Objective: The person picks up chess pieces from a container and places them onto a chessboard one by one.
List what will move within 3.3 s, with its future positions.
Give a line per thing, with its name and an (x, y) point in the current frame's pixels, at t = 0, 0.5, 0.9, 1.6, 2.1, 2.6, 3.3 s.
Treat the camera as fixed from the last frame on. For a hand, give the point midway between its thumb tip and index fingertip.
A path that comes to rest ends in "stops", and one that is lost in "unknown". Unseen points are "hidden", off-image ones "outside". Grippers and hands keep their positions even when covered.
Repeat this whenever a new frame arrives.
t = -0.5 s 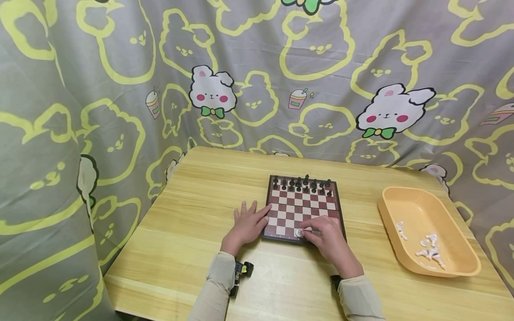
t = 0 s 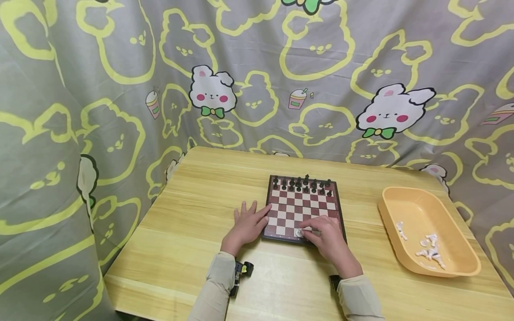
right hand: (301, 232) (301, 232) (301, 231) (306, 223) (400, 211) (403, 232) (402, 232)

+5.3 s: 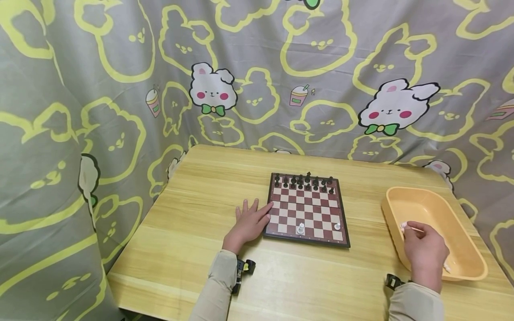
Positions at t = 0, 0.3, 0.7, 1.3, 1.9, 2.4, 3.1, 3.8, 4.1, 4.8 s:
white chess bishop: hidden hidden (402, 218) (384, 216) (376, 216) (361, 210) (355, 207) (347, 205) (345, 205) (341, 212)
right hand: (413, 225) (418, 222) (417, 210) (397, 207) (388, 207) (373, 206) (364, 207) (354, 209) (353, 210) (348, 212)

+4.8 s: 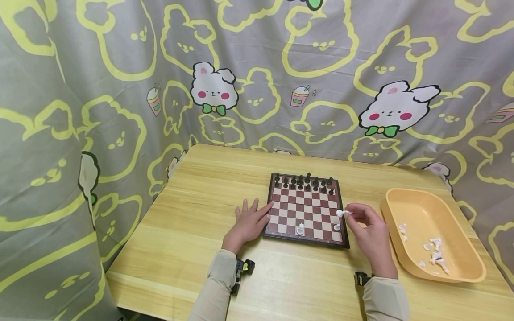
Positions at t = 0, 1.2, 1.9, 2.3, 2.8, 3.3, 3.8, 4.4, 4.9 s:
white chess bishop: (341, 213) (323, 233) (322, 237) (321, 239) (323, 230) (319, 231) stops
right hand: (348, 213) (327, 229) (324, 233) (324, 234) (327, 227) (324, 230) stops

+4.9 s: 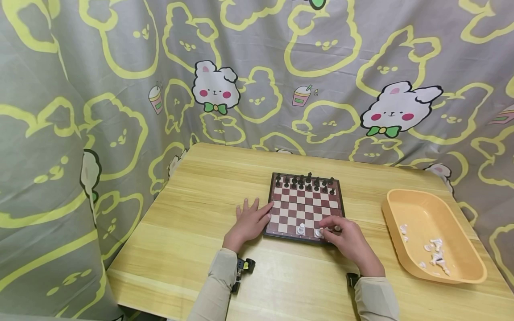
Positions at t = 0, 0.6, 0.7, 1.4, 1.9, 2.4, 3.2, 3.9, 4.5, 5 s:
right hand: (323, 231) (322, 231) (322, 231) (408, 214) (402, 224) (403, 231) (403, 231) (405, 229) (409, 230) (409, 231)

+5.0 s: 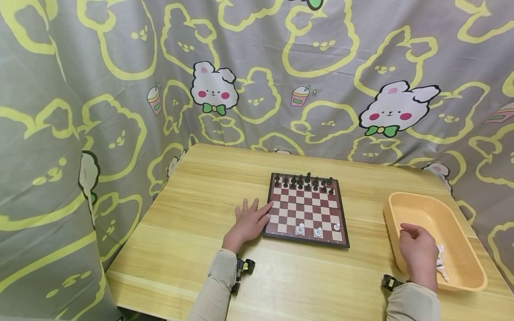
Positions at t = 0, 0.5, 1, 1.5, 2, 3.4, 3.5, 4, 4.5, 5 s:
white chess pawn: hidden hidden hidden hidden hidden (403, 212) (396, 209) (354, 212) (340, 213) (339, 213)
right hand: (408, 230) (400, 228) (399, 230) (404, 229) (406, 228) (410, 212) (402, 210) (358, 214) (345, 216) (344, 218)

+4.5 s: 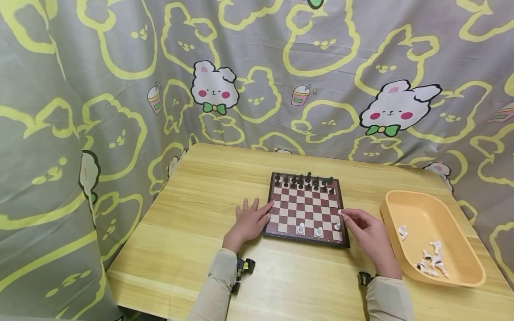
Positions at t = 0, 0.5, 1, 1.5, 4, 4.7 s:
white chess pawn: (341, 212) (339, 213) (337, 216) (334, 218) (330, 223) (330, 226)
right hand: (346, 216) (344, 218) (341, 217) (337, 218) (333, 222) (334, 224)

